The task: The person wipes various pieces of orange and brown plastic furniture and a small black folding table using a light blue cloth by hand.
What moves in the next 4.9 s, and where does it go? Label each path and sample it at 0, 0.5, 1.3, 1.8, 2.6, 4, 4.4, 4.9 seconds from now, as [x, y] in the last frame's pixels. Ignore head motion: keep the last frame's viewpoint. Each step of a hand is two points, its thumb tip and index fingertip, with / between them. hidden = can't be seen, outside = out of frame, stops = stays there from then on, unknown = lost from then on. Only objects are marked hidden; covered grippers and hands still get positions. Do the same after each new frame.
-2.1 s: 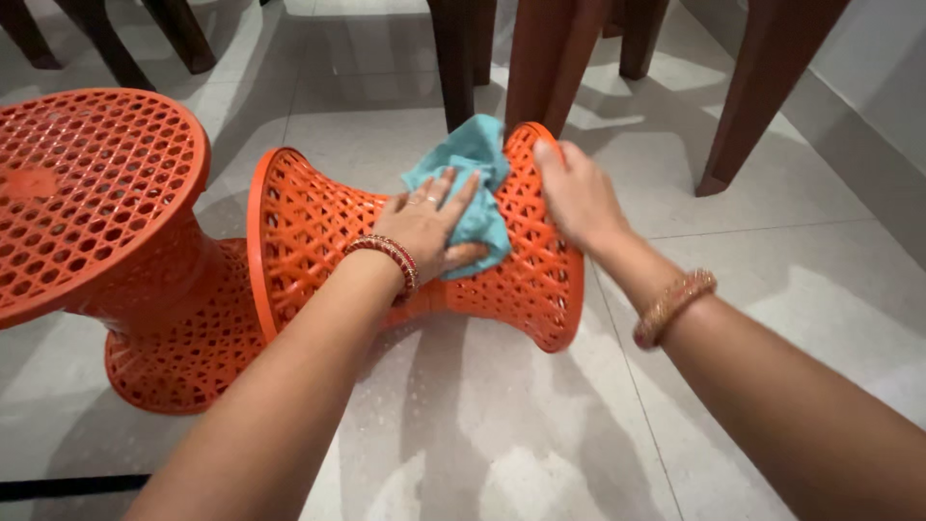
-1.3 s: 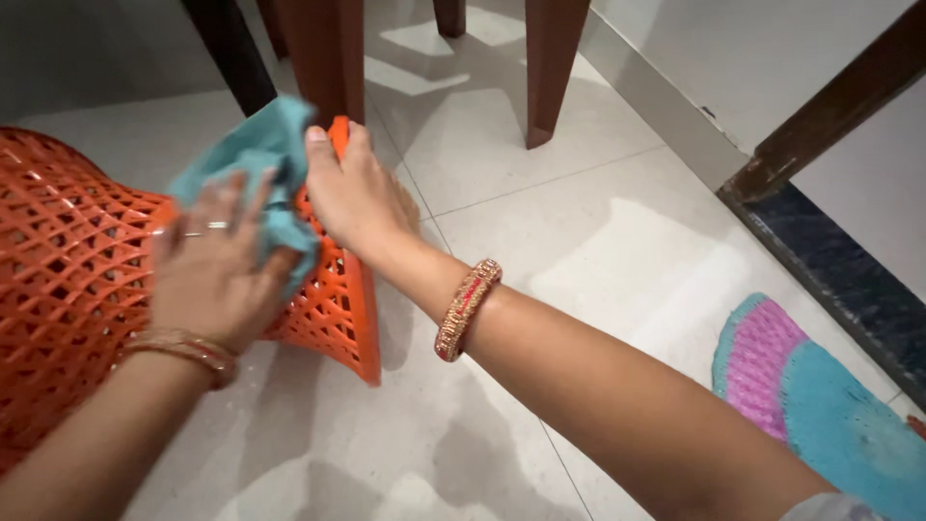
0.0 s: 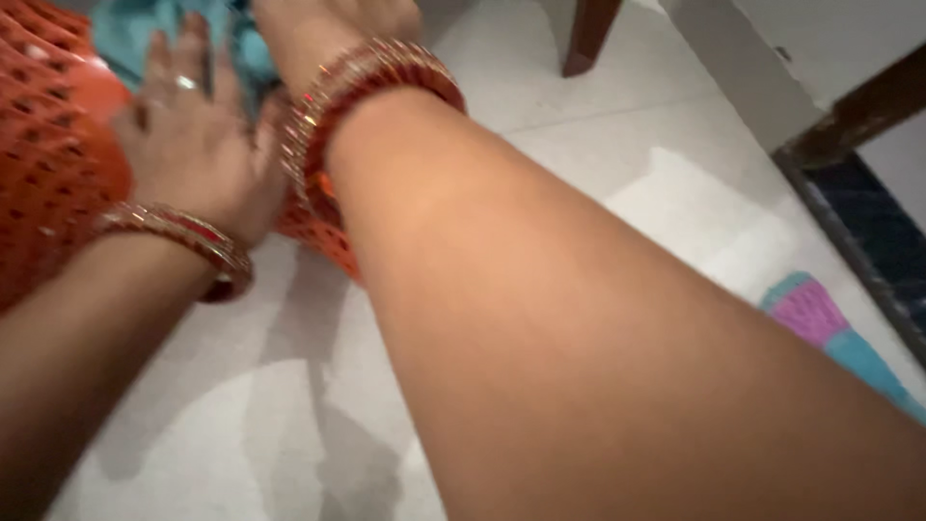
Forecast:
light blue cloth: [181, 41] [51, 17] [153, 22] [60, 65] [115, 91] [241, 30] [168, 29] [165, 41]
orange plastic lattice stool: [123, 152] outside outside outside outside [34, 195] [50, 172] [34, 164]
left hand: [275, 95]/[216, 14] [168, 119]/[98, 14] [235, 122]/[160, 19] [142, 122]/[91, 45] [67, 94]/[10, 10] [134, 179]/[112, 91] [118, 84]/[139, 72] [107, 67]/[134, 59]

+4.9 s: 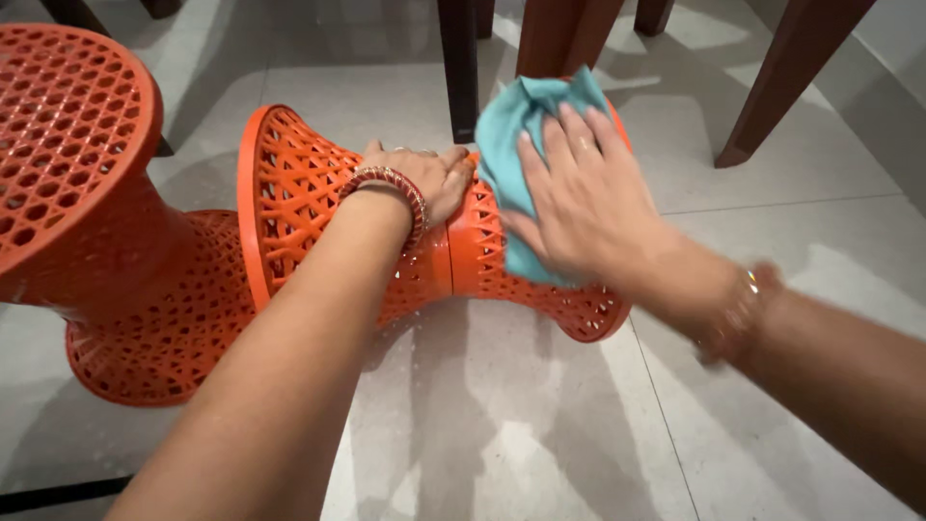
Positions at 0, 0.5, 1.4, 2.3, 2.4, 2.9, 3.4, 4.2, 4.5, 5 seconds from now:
light blue cloth: [528, 159] [514, 291] outside [542, 54] [597, 25] [508, 105] outside [31, 113] outside [74, 44]
orange plastic lattice stool: [441, 232] [442, 229] [501, 226] [585, 225] [590, 223] [606, 182] stops
orange plastic lattice stool: [94, 217] [94, 217] [94, 217] [94, 217] [94, 217] [94, 217] [65, 165] [90, 169] [66, 169] [87, 158]
left hand: [460, 166]/[458, 158] [459, 159]/[457, 159] [476, 23]/[515, 29] [464, 95]/[481, 93] [480, 95]/[485, 87] [464, 13]/[472, 19] outside/[107, 3] outside outside outside
right hand: [508, 217]/[528, 139] [555, 342]/[515, 297] [569, 73]/[593, 40] [533, 92]/[535, 55] [582, 66]/[593, 42] [498, 154]/[513, 171] outside [13, 180]/[37, 144] outside [76, 84]/[94, 70]

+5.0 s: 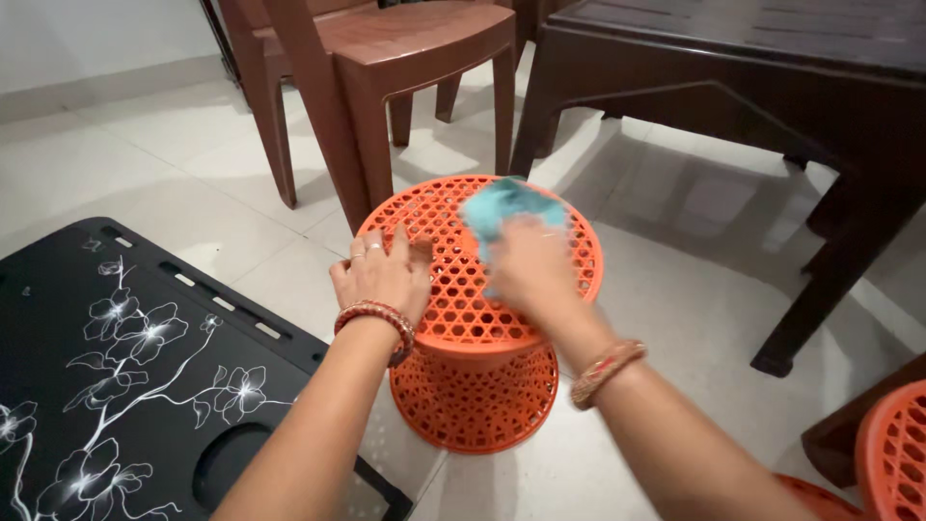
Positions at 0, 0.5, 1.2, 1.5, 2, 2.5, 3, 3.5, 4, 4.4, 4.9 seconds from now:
light blue cloth: [509, 220] [527, 204] [487, 214] [504, 198] [382, 222] [431, 187] [380, 254] [556, 257] [558, 225] [572, 288] [560, 259]
orange plastic lattice stool: [477, 301] [472, 307] [470, 306] [469, 310] [475, 312] [481, 311] [465, 309] [452, 318] stops
left hand: [418, 250]/[392, 226] [404, 221]/[369, 203] [372, 222]/[347, 229] [376, 248]/[348, 226] [365, 255]/[352, 229] [355, 244]/[357, 230] [288, 212]/[290, 212] [413, 194]/[401, 194] [475, 231]/[425, 215] [507, 274]/[462, 232] [487, 284]/[474, 242]
right hand: [497, 247]/[506, 235] [515, 227]/[521, 213] [493, 243]/[494, 232] [492, 199]/[501, 182] [382, 211]/[383, 199] [416, 208]/[420, 189] [367, 309]/[359, 276] [535, 282]/[538, 263] [544, 243]/[540, 231] [544, 306]/[580, 275] [544, 270]/[563, 239]

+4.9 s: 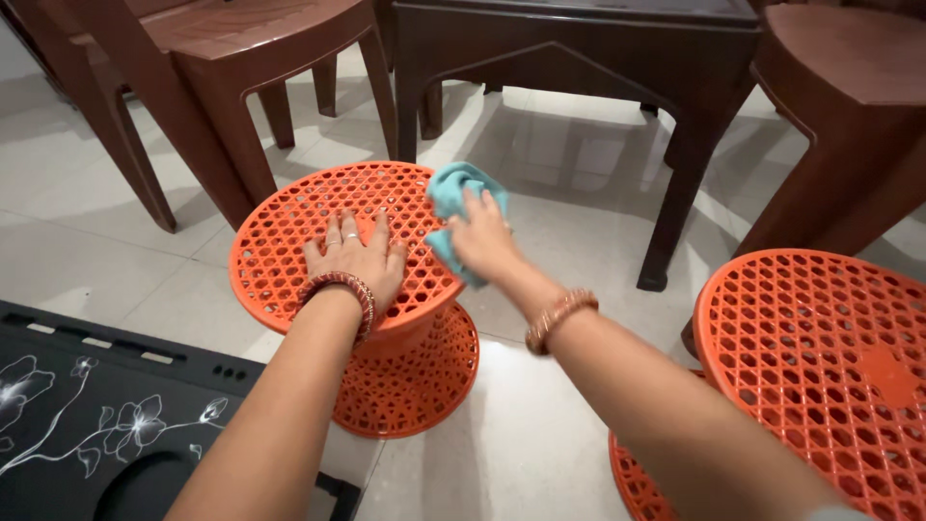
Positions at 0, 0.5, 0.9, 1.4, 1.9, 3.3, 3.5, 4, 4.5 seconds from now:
light blue cloth: [463, 210] [366, 270] [436, 244] [333, 250] [414, 268] [457, 179] [427, 195] [430, 167] [435, 175]
orange plastic lattice stool: [369, 287] [364, 288] [409, 276] [408, 276] [441, 270] [471, 257] [448, 260] [446, 267] [444, 294]
left hand: [397, 245]/[378, 209] [316, 198]/[322, 191] [299, 258]/[278, 232] [274, 243]/[283, 245] [327, 220]/[329, 212] [433, 179]/[390, 152] [420, 151]/[371, 142] [431, 149]/[371, 146] [412, 125]/[367, 128]
right hand: [449, 222]/[462, 191] [336, 343]/[336, 292] [453, 316]/[436, 264] [297, 302]/[298, 264] [439, 331]/[411, 294] [423, 188]/[449, 156] [407, 232]/[424, 184] [392, 177]/[403, 165] [414, 174]/[406, 169]

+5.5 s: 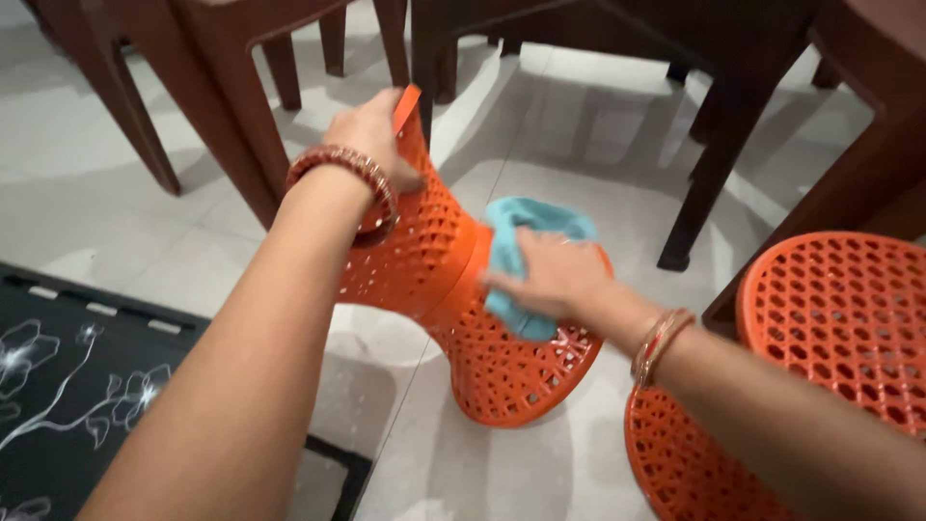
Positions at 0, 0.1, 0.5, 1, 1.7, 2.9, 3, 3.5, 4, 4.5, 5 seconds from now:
light blue cloth: [530, 258] [545, 253] [488, 277] [525, 275] [457, 169] [492, 229] [489, 240] [526, 205] [480, 234] [507, 190] [491, 235]
orange plastic lattice stool: [451, 272] [452, 275] [440, 279] [457, 287] [464, 304] [427, 306] [427, 310] [532, 277] [510, 275] [478, 283] [459, 284]
left hand: [422, 192]/[392, 104] [423, 188]/[399, 101] [396, 119]/[380, 108] [421, 194]/[398, 101] [451, 137]/[431, 108] [530, 183]/[478, 148] [497, 172]/[475, 175] [443, 191]/[441, 161] [545, 93]/[483, 94] [551, 94]/[490, 124] [553, 137]/[494, 133]
right hand: [484, 277]/[522, 243] [495, 248]/[527, 240] [466, 351]/[475, 262] [497, 313]/[522, 235] [389, 241]/[463, 118] [446, 251]/[467, 196] [430, 264]/[475, 193] [446, 225]/[582, 147] [422, 282]/[484, 186] [528, 143]/[520, 138] [499, 195]/[499, 195]

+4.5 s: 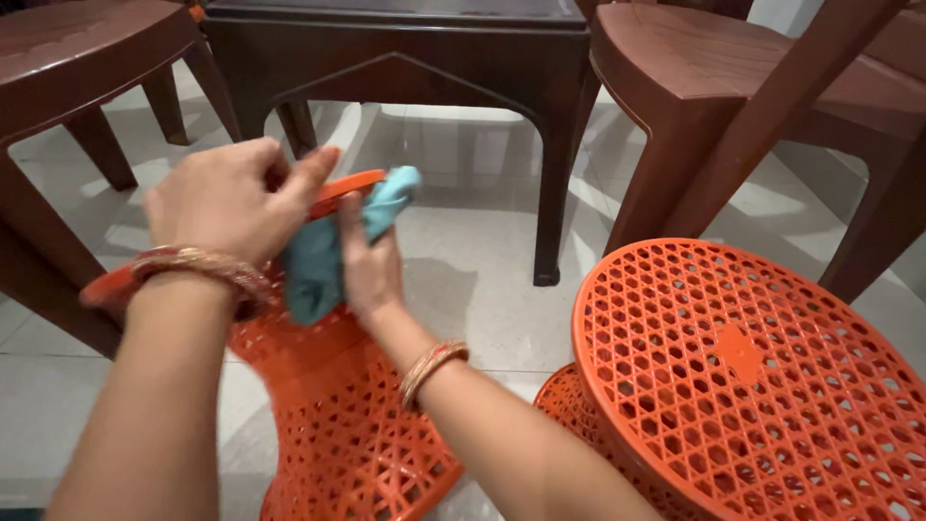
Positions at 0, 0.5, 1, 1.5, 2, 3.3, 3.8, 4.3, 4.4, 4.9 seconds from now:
light blue cloth: [340, 249] [343, 293] [368, 245] [319, 243] [333, 340] [339, 404] [347, 245] [244, 230] [211, 245] [346, 238]
orange plastic lattice stool: [311, 355] [295, 359] [339, 325] [288, 333] [254, 336] [263, 366] [257, 339] [348, 300] [333, 303] [263, 320]
left hand: [344, 158]/[301, 189] [365, 196]/[312, 196] [294, 236]/[291, 199] [312, 191]/[263, 185] [242, 201]/[218, 186] [260, 274]/[231, 226] [241, 325]/[231, 264] [234, 363]/[224, 282] [225, 357]/[226, 281] [163, 363]/[126, 302]
right hand: [342, 204]/[351, 194] [338, 253]/[349, 250] [397, 195]/[372, 203] [291, 228]/[327, 200] [291, 344]/[349, 305] [313, 394]/[344, 333] [333, 199]/[345, 204] [201, 270]/[224, 231] [165, 285]/[198, 229] [319, 310]/[334, 239]

